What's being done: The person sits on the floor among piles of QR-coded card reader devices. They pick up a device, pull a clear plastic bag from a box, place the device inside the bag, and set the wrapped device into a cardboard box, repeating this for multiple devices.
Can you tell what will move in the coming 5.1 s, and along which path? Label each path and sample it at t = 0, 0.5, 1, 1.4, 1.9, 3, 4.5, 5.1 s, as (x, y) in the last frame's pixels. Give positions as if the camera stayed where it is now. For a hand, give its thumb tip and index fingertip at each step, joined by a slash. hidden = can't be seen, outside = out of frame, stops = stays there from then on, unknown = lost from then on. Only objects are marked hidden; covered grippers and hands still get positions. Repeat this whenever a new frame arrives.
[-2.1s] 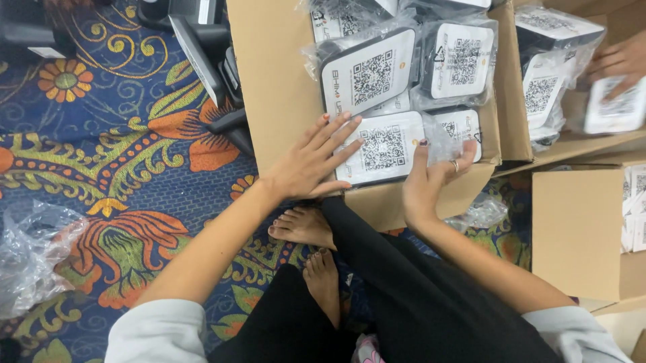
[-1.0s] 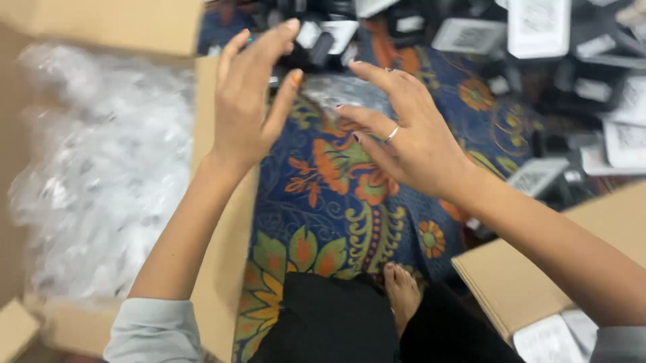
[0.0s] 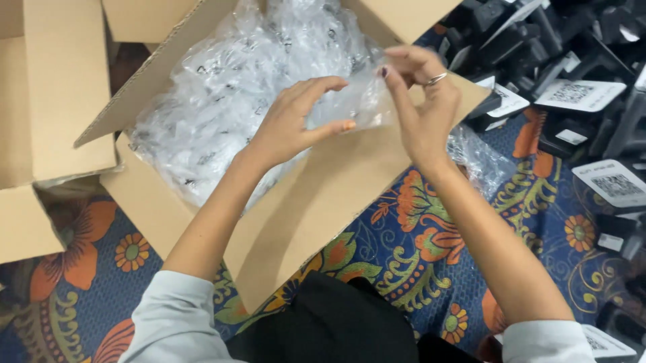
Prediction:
black QR-code device with white face: (613, 185) (613, 185) (613, 185) (613, 185) (613, 185) outside (591, 193) outside
clear plastic bag: (363, 99) (607, 75) (569, 222) (591, 211) (604, 191) (594, 183) (600, 141) (566, 171)
right hand: (388, 70)/(392, 55) outside (594, 204)/(607, 193) (637, 214)/(645, 207) outside/(636, 243) outside (588, 207)/(612, 189) outside

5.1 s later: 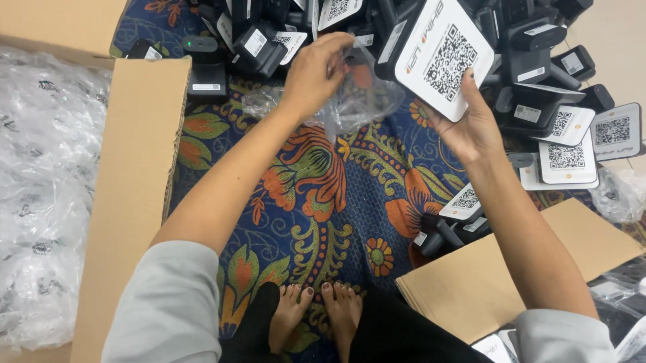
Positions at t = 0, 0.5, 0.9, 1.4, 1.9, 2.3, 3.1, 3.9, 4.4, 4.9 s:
black QR-code device with white face: (437, 58) (396, 87) (403, 80) (378, 68) (412, 54) (393, 53) (414, 42) (390, 47) (426, 35) (367, 61)
clear plastic bag: (358, 93) (293, 72) (311, 56) (304, 43) (342, 11) (361, 13) (393, 17) (393, 64) (420, 64) (383, 79)
left hand: (341, 62)/(351, 38) (344, 53)/(367, 29) (352, 72)/(372, 38) (382, 94)/(409, 66) (371, 90)/(395, 50) (360, 58)/(378, 9) (397, 87)/(388, 40) (457, 158)/(463, 135) (383, 127)/(382, 120) (364, 71)/(398, 49)
right hand: (466, 76)/(445, 68) (423, 93)/(417, 86) (421, 92)/(420, 90) (395, 105)/(391, 91) (429, 82)/(417, 70) (415, 75)/(397, 68) (432, 66)/(414, 54) (411, 82)/(394, 66) (430, 62)/(421, 49) (400, 88)/(396, 69)

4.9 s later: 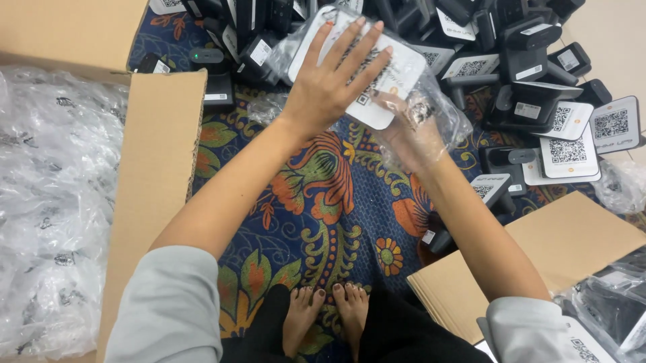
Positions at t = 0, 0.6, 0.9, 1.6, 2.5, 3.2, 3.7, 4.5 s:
black QR-code device with white face: (358, 69) (338, 59) (348, 62) (473, 79) outside (564, 349) (528, 318) (533, 335)
clear plastic bag: (376, 86) (370, 69) (353, 66) (459, 78) outside (559, 350) (527, 317) (535, 335)
left hand: (356, 79)/(388, 57) (335, 83)/(365, 42) (352, 81)/(374, 41) (464, 118)/(485, 103) outside (536, 339)/(591, 324) (531, 303)/(553, 297) (514, 319)/(546, 299)
right hand: (392, 93)/(387, 74) (446, 107)/(502, 87) (384, 92)/(407, 53) (504, 91)/(481, 78) outside (594, 358)/(583, 350) (516, 314)/(505, 299) (520, 325)/(563, 339)

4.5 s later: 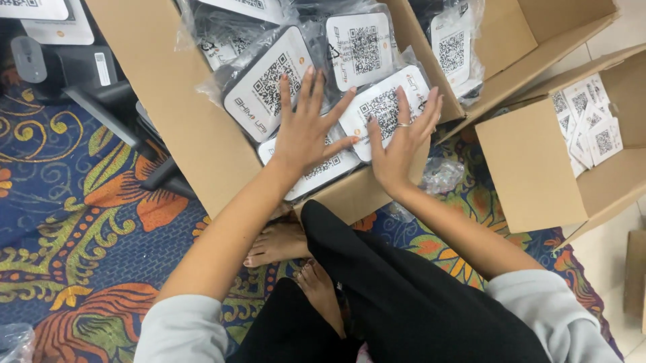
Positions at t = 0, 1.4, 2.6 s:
black QR-code device with white face: (386, 111) outside hidden
clear plastic bag: (387, 109) outside hidden
left hand: (358, 137)/(351, 86) outside unknown
right hand: (370, 124)/(397, 91) outside (332, 284)/(313, 285)

